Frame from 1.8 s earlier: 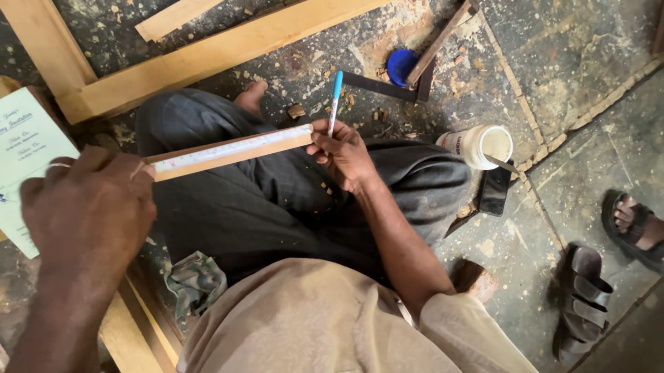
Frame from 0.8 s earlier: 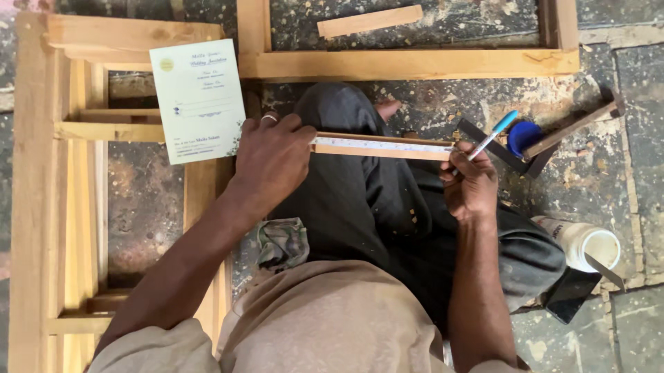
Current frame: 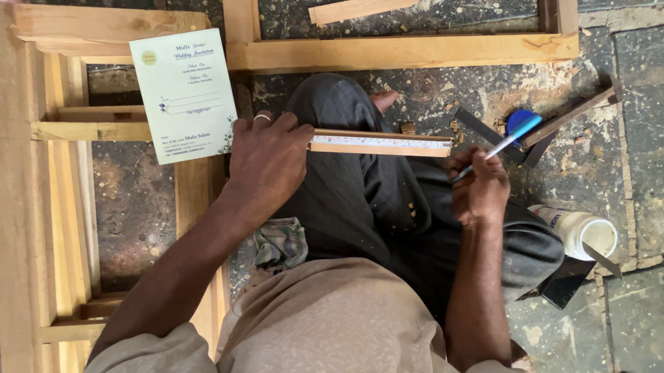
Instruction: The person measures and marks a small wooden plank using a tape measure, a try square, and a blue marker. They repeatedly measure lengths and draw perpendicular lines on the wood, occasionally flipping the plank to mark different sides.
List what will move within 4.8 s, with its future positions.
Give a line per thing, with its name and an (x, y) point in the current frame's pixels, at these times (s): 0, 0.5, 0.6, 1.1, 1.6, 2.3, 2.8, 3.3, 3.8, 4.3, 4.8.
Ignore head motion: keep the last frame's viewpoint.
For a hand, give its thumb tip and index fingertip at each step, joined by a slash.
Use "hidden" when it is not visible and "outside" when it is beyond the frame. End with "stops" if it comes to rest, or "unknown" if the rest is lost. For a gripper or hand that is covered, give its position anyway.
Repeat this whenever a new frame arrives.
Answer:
small wooden plank: (367, 149) (365, 150) (365, 150) (356, 147) (355, 154) stops
tape measure: (371, 142) (369, 143) (369, 142) (362, 138) (360, 145) (353, 146) stops
blue and white marker pen: (498, 147) (516, 170) (495, 172) (441, 185) (428, 188) (422, 185) stops
left hand: (294, 149)/(303, 138) (291, 150)/(303, 139) (291, 150)/(302, 138) (283, 149)/(291, 134) (281, 162)/(288, 143) (277, 161)/(287, 142) (278, 157)/(284, 144) (278, 157)/(284, 146) (279, 157)/(284, 147) (280, 157)/(284, 148) (277, 166)/(285, 149)
right hand: (482, 152)/(471, 148) (498, 161)/(479, 157) (471, 166)/(462, 161) (409, 175)/(409, 168) (392, 173)/(394, 169) (388, 171)/(390, 166) stops

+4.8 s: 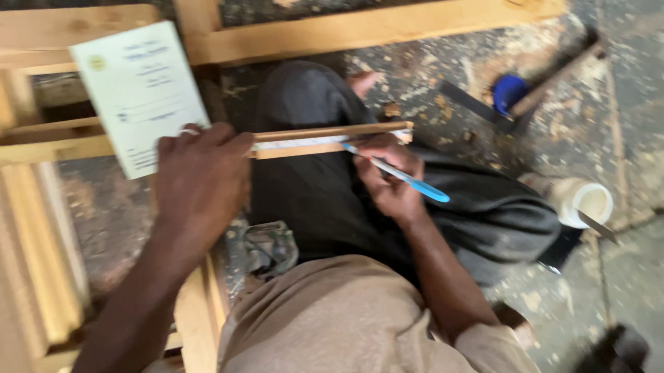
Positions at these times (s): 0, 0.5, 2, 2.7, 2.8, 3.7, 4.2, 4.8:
small wooden plank: (321, 148) (322, 150) (322, 150) (322, 151) (322, 151) (318, 145) (323, 146) (334, 144)
tape measure: (322, 141) (326, 143) (324, 144) (324, 144) (324, 144) (289, 153) (287, 191) (285, 231)
blue and white marker pen: (397, 173) (398, 174) (394, 178) (395, 177) (394, 177) (422, 151) (461, 124) (483, 118)
left hand: (239, 169)/(245, 149) (241, 167)/(247, 154) (241, 164)/(253, 143) (241, 166)/(251, 144) (241, 166)/(250, 144) (250, 170)/(234, 136) (330, 239)/(320, 210) (305, 157)/(306, 135)
right hand: (362, 159)/(362, 155) (363, 160)/(362, 156) (361, 163)/(361, 157) (363, 164)/(361, 160) (363, 164)/(361, 160) (402, 133)/(402, 122) (465, 111)/(461, 97) (477, 113)/(498, 99)

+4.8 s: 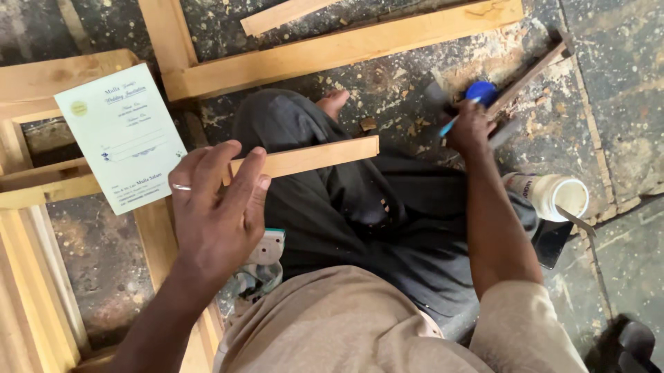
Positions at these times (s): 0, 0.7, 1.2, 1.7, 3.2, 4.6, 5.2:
small wooden plank: (301, 160) (303, 160) (286, 153) (290, 147) stops
dark metal try square: (456, 117) (322, 120) (301, 171) (299, 178) (298, 176) (298, 176) (300, 181)
blue and white marker pen: (456, 118) (418, 154) (386, 122) (383, 116) (389, 141) (332, 191) (348, 139)
left hand: (265, 175)/(261, 154) (272, 138)/(258, 129) (273, 125)/(263, 111) (277, 176)/(248, 123) (275, 173)/(246, 121) (274, 173)/(248, 123) (277, 179)/(248, 124)
right hand: (450, 114)/(468, 98) (384, 142)/(393, 124) (356, 118)/(355, 107) (351, 108)/(352, 97) (372, 121)/(372, 93) (316, 181)/(313, 173) (346, 129)/(322, 118)

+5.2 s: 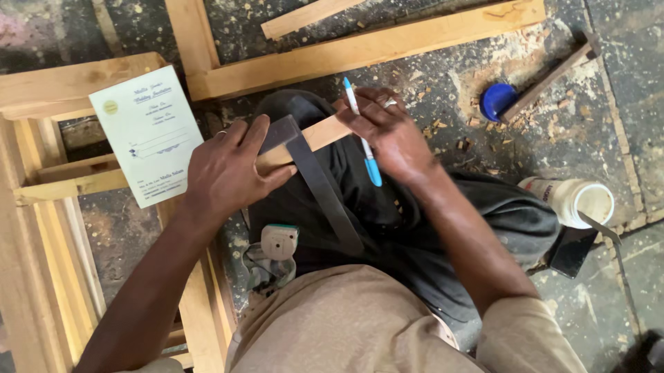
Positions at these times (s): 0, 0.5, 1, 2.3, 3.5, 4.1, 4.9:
left hand: (290, 172)/(263, 116) (290, 166)/(264, 115) (289, 163)/(270, 123) stops
right hand: (360, 123)/(336, 112) (359, 131)/(343, 113) (358, 133)/(342, 115) (360, 133)/(342, 117) (367, 138)/(345, 120) (363, 130)/(346, 119) (372, 131)/(343, 118)

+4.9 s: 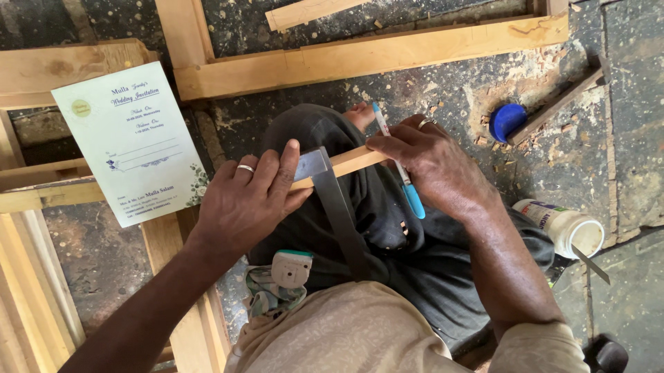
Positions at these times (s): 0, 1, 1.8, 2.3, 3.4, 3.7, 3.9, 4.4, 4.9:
small wooden plank: (332, 166) (331, 164) (334, 162) (335, 159) (343, 160) (345, 158) (348, 157) (343, 155) (342, 155)
dark metal try square: (332, 199) (332, 198) (333, 196) (334, 196) (321, 214) (319, 209) (319, 206) stops
blue and white marker pen: (398, 161) (405, 161) (378, 217) (436, 222) (387, 165) (389, 163) (394, 164) (387, 165) (385, 164)
left hand: (304, 191)/(293, 143) (302, 190)/(290, 143) (303, 186)/(290, 143) (304, 188)/(290, 140) (301, 186)/(309, 151) stops
right hand: (401, 157)/(371, 138) (383, 158)/(374, 141) (351, 203)/(350, 183) (400, 190)/(395, 183) (382, 169)/(367, 149) (383, 169)/(370, 151) (385, 173)/(377, 152) (377, 170)/(364, 151) (375, 169)/(363, 149)

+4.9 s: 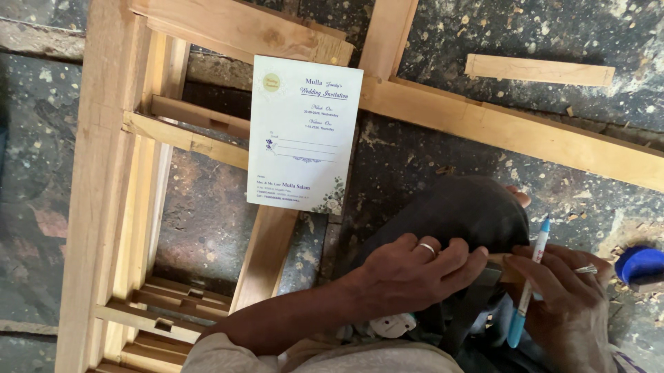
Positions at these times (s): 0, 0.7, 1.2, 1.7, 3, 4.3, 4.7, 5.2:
small wooden plank: (497, 259) (506, 267) (490, 281) (490, 296) (473, 281) (479, 285) stops
dark metal try square: (470, 307) (476, 306) (469, 327) (464, 338) (462, 316) (468, 318) stops
blue and white marker pen: (529, 283) (517, 281) (556, 287) (555, 297) (581, 288) (593, 292) stops
left hand: (451, 266)/(482, 249) (451, 269)/(481, 251) (441, 297)/(469, 267) (445, 326)/(446, 290) (456, 278)/(439, 249) (442, 295)/(444, 262) stops
right hand: (511, 279)/(512, 257) (518, 275)/(508, 255) (545, 289)/(551, 272) (528, 298)/(554, 286) (557, 277)/(566, 257) stops

